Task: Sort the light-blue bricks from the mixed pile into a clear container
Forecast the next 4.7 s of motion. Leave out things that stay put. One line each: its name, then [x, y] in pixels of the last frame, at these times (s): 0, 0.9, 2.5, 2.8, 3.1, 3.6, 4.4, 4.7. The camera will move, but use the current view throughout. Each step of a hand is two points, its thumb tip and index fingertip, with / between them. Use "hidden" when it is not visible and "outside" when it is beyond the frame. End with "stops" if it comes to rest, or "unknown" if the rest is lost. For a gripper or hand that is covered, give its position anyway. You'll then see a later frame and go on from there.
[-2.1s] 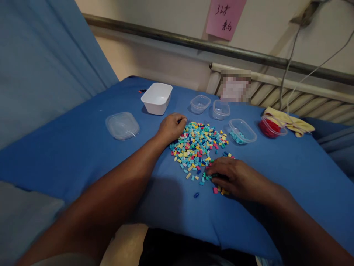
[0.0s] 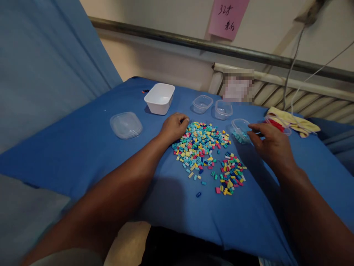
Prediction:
light-blue brick: hidden hidden hidden [207, 164] [217, 157] [248, 131] hidden hidden
right hand: [250, 131]/[248, 127] [212, 167]/[206, 164] [211, 166]/[205, 169] [216, 168]/[208, 169] [222, 160]/[215, 158] [250, 133]/[247, 126] [204, 175]/[201, 175] [200, 177]/[198, 178]

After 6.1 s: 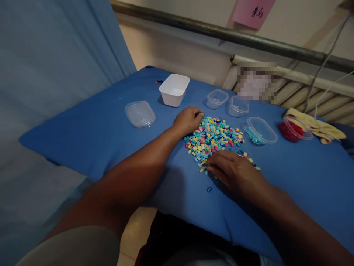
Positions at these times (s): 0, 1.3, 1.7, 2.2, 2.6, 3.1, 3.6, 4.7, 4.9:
light-blue brick: hidden hidden hidden [209, 172] [260, 132] hidden hidden hidden hidden
right hand: [210, 167]/[207, 167] [212, 174]/[201, 174] [209, 178]/[201, 172] [213, 173]/[203, 173] [261, 137]/[259, 130] [264, 132]/[257, 128] [222, 152]/[218, 154] [227, 152]/[221, 153] [230, 152]/[224, 151]

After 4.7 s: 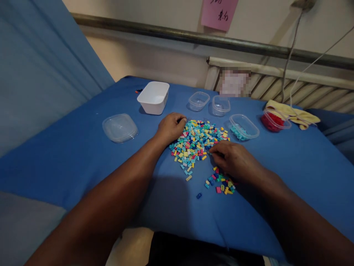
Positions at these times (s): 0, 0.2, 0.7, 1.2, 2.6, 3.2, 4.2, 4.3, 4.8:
light-blue brick: [210, 153] [211, 153] [207, 153] [236, 131] hidden hidden hidden hidden hidden
left hand: [184, 120]/[187, 120] [185, 120]/[187, 120] [184, 120]/[187, 120] [185, 120]/[187, 120] [210, 158]/[211, 139] [210, 146]/[209, 131] [193, 108]/[192, 114] [180, 108]/[179, 119] [176, 108]/[175, 122]
right hand: [215, 155]/[209, 156] [217, 154]/[211, 154] [211, 156]/[206, 157] [237, 136]/[234, 132] [219, 173]/[208, 160] [237, 171]/[225, 158] [223, 195]/[211, 175] [224, 196]/[213, 181] [207, 160]/[203, 164]

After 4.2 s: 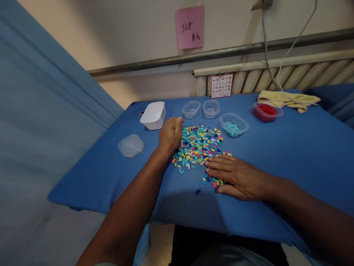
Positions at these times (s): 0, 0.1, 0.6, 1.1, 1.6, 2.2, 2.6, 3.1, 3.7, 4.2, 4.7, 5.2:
light-blue brick: hidden hidden hidden hidden [202, 157] [221, 136] [238, 122] hidden hidden hidden hidden hidden
left hand: [180, 120]/[184, 123] [171, 121]/[174, 130] [170, 121]/[172, 132] [172, 122]/[174, 133] [173, 122]/[175, 133] [173, 123]/[175, 134] [173, 123]/[174, 133] [173, 123]/[174, 134] stops
right hand: [219, 189]/[206, 173] [219, 190]/[208, 177] [202, 160]/[201, 164] [207, 160]/[208, 161] [204, 159]/[204, 160] [223, 138]/[222, 137] [240, 124]/[239, 122] [217, 145]/[211, 143] [213, 146]/[212, 147] [212, 152]/[209, 151] [212, 154]/[210, 157] [211, 152]/[212, 158]

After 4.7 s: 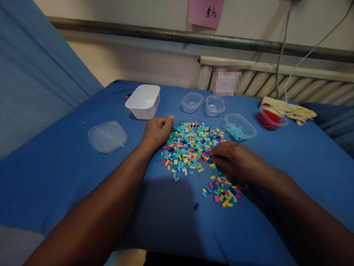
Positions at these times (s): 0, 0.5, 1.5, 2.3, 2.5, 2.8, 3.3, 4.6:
light-blue brick: hidden [211, 156] [247, 124] hidden hidden hidden hidden hidden
light-blue brick: hidden hidden hidden hidden hidden hidden [211, 151] [248, 125]
right hand: [214, 159]/[212, 162] [213, 157]/[214, 164] [250, 126]/[245, 124] [223, 145]/[214, 140] [215, 146]/[210, 141] [215, 147]/[211, 145] [215, 153]/[210, 153] [250, 127]/[248, 122]

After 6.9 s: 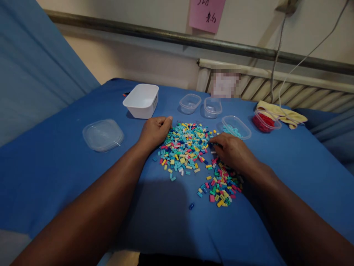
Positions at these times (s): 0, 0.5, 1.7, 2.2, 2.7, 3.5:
light-blue brick: hidden [216, 141] [230, 128] hidden hidden hidden
right hand: [216, 145]/[208, 142] [217, 147]/[212, 142] [231, 132]/[225, 127] [215, 141]/[208, 131] [211, 141]/[206, 141] [215, 144]/[208, 142]

